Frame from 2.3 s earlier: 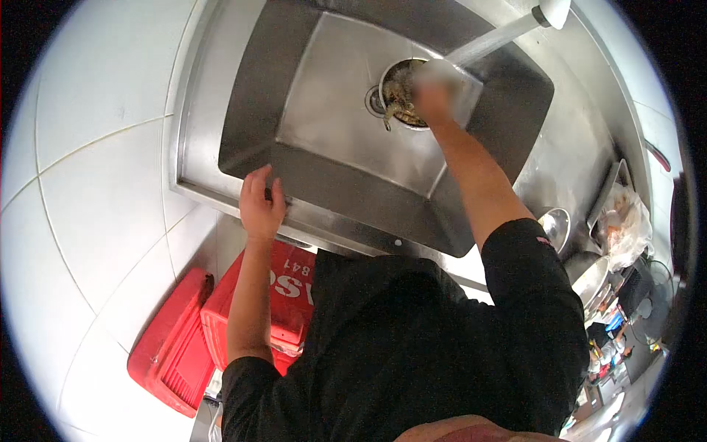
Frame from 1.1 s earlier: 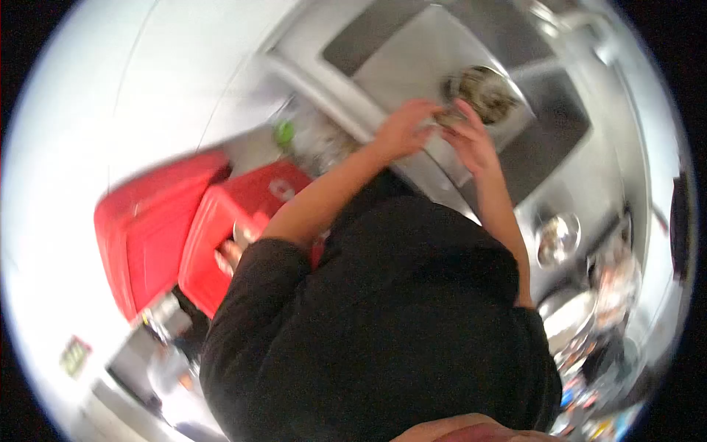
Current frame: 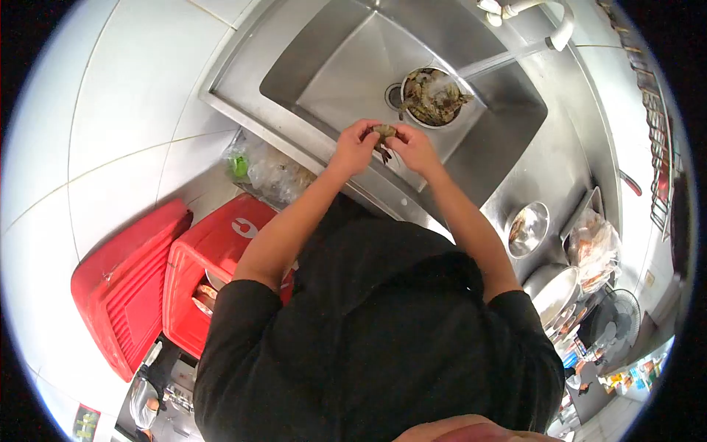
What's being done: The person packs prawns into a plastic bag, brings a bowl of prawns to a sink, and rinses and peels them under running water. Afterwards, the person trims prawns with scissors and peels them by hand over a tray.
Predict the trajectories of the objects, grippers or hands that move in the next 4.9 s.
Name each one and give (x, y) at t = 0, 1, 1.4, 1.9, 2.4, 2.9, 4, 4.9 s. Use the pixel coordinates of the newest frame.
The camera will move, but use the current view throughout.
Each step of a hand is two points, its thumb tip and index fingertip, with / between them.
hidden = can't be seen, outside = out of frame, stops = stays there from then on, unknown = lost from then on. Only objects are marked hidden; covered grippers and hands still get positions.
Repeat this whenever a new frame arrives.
grey raw prawn: (383, 133) (339, 113) (326, 114) (230, 145) (239, 185) (331, 171) (405, 163) (435, 153)
left hand: (375, 134)/(379, 125) (332, 117)/(333, 106) (320, 121)/(318, 109) (225, 154)/(222, 143) (241, 193)/(234, 177) (335, 178)/(331, 152) (399, 167)/(412, 138) (427, 159)/(431, 144)
right hand: (388, 140)/(383, 134) (415, 77)/(409, 68) (415, 66)/(416, 63) (338, 100)/(332, 97) (276, 191)/(255, 179) (340, 174)/(342, 169) (415, 164)/(411, 153) (431, 157)/(428, 152)

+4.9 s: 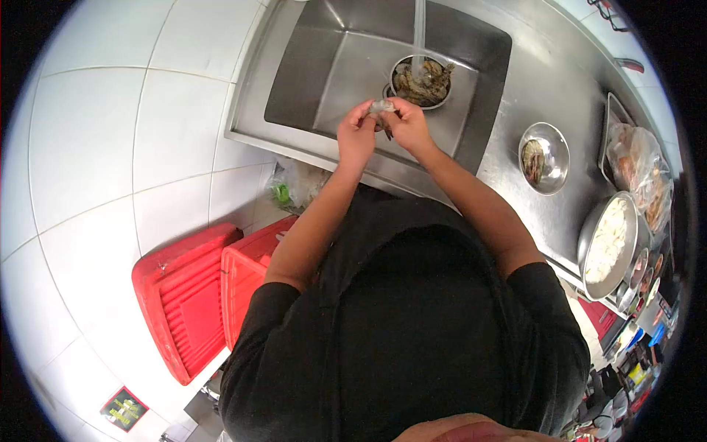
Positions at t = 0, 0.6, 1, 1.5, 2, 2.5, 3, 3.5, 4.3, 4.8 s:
grey raw prawn: (381, 107) (376, 125) (381, 123) (372, 134) (380, 140) (356, 145) (315, 180) (278, 238) (275, 283) (279, 277)
prawn shell with tail: hidden hidden hidden hidden (396, 137) (428, 111) (333, 170) hidden hidden hidden
left hand: (374, 114)/(374, 102) (373, 130)/(375, 117) (380, 130)/(382, 114) (370, 139)/(372, 118) (376, 149)/(376, 126) (353, 157)/(347, 134) (315, 191)/(303, 172) (281, 246)/(265, 234) (280, 287)/(265, 283) (286, 284)/(270, 281)
right hand: (380, 112)/(377, 109) (386, 120)/(385, 116) (395, 128)/(393, 122) (384, 136)/(385, 132) (395, 129)/(392, 127) (428, 111)/(423, 109) (330, 161)/(321, 162) (289, 181)/(289, 180) (376, 212)/(381, 208) (431, 225)/(434, 224)

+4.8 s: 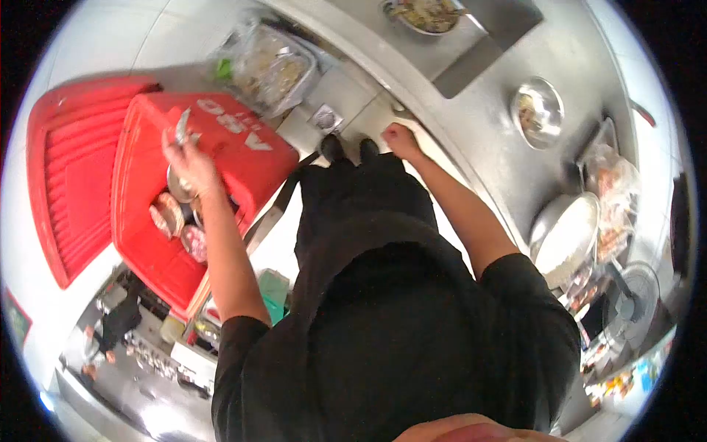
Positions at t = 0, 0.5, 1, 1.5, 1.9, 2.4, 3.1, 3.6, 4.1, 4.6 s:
grey raw prawn: (181, 127) (186, 123) (189, 122) (196, 120) (198, 119) (197, 116) (197, 121) (238, 194) (304, 194) (377, 211)
grey waste bin with plastic liner: (268, 69) (268, 69) (264, 78) (317, 104) (371, 149) (415, 189) (433, 220) stops
left hand: (186, 137)/(169, 130) (189, 135)/(171, 125) (190, 135)/(172, 124) (197, 131)/(182, 118) (198, 129)/(186, 116) (200, 126)/(185, 113) (198, 129)/(185, 115) (247, 189)/(236, 170) (179, 173)/(180, 174) (203, 164)/(198, 160)
right hand: (384, 134)/(387, 135) (313, 119)/(319, 120) (293, 86)/(301, 90) (358, 131)/(364, 131) (414, 172)/(420, 173) (447, 216)/(453, 216) (426, 256)/(424, 261) (293, 179)/(288, 171) (309, 171)/(310, 167) (374, 213)/(379, 191)

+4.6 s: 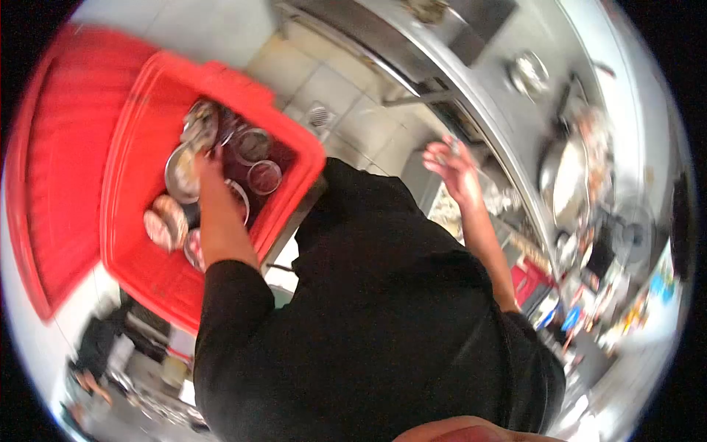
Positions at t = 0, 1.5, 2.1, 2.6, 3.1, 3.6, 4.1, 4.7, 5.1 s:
grey raw prawn: (453, 148) (539, 101) (563, 123) (516, 101) (520, 105) stops
steel bowl of peeled prawns: (200, 125) (432, 4) (528, 75) (531, 73) (532, 74) (535, 84) stops
large dark whole prawn: hidden hidden (546, 87) (546, 87) (548, 88) (568, 103) (549, 24) outside outside
left hand: (219, 147)/(212, 145) (408, 15)/(404, 6) (507, 58)/(507, 56) (513, 62)/(512, 59) (517, 67)/(517, 65) (521, 75)/(521, 73) outside outside outside
right hand: (447, 154)/(444, 137) (553, 93)/(549, 92) (574, 112)/(574, 112) (541, 101)/(543, 104) (539, 95)/(543, 97) (570, 117)/(570, 117) (554, 33)/(554, 29) outside outside

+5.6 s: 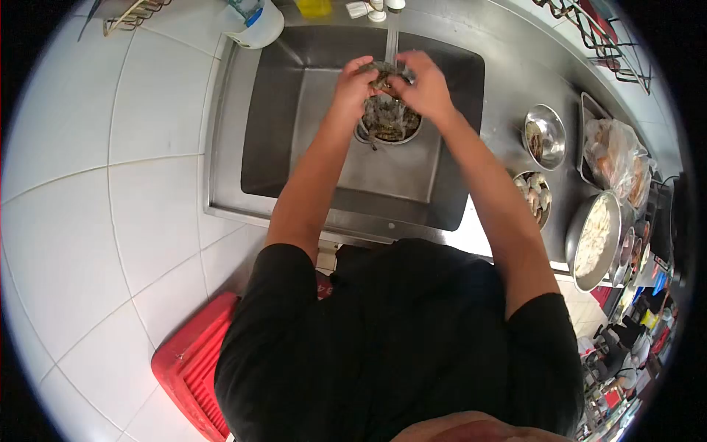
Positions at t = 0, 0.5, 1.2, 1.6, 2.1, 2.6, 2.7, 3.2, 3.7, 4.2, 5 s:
large dark whole prawn: (386, 80) (426, 110) (455, 147) (450, 158) (537, 149) (541, 143) stops
left hand: (377, 71)/(375, 62) (424, 99)/(425, 92) (457, 141)/(462, 135) (457, 151)/(460, 143) (480, 146)/(477, 132) (400, 84)/(395, 78) (398, 70)/(392, 65) (397, 85)/(396, 83) (408, 117)/(407, 109) (402, 114)/(404, 112) (387, 94)/(389, 94)
right hand: (392, 78)/(395, 57) (429, 124)/(427, 105) (468, 156)/(470, 138) (464, 167)/(468, 152) (552, 149)/(552, 144) (587, 189)/(587, 188) (573, 220)/(574, 218) (527, 250)/(537, 244) stops

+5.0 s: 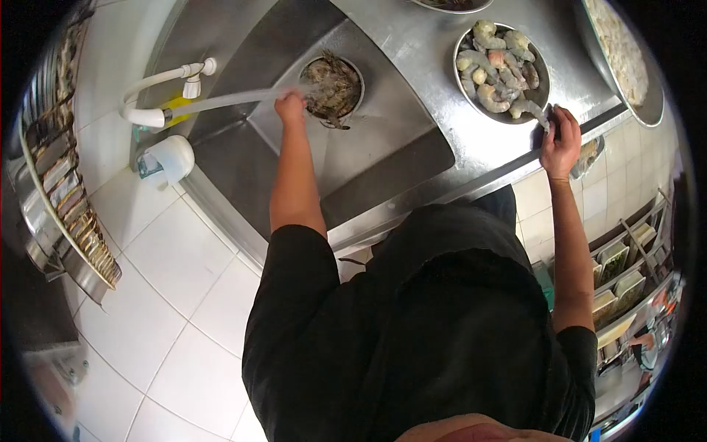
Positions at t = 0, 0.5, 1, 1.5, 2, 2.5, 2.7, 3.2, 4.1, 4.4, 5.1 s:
brownish shell-on prawn: hidden hidden hidden hidden (293, 83) (296, 122) (332, 137) (395, 131) (492, 172) (492, 164) (526, 151)
left hand: (294, 93)/(296, 92) (314, 85)/(312, 82) (329, 73)/(321, 71) (312, 75)/(310, 73) (282, 94)/(273, 84) (274, 143)/(255, 117) (289, 179)/(263, 142) (366, 157)/(355, 134) (480, 167)/(485, 155) (488, 160)/(490, 147) (518, 154)/(520, 132)
right hand: (556, 122)/(557, 107) (556, 121)/(557, 105) (559, 127)/(561, 111) (556, 123)/(558, 108) (559, 127)/(563, 114) (485, 157)/(480, 115) (366, 150)/(346, 119) (421, 145)/(409, 135) (518, 184)/(518, 179) (598, 184)/(598, 178) (613, 186)/(618, 172)

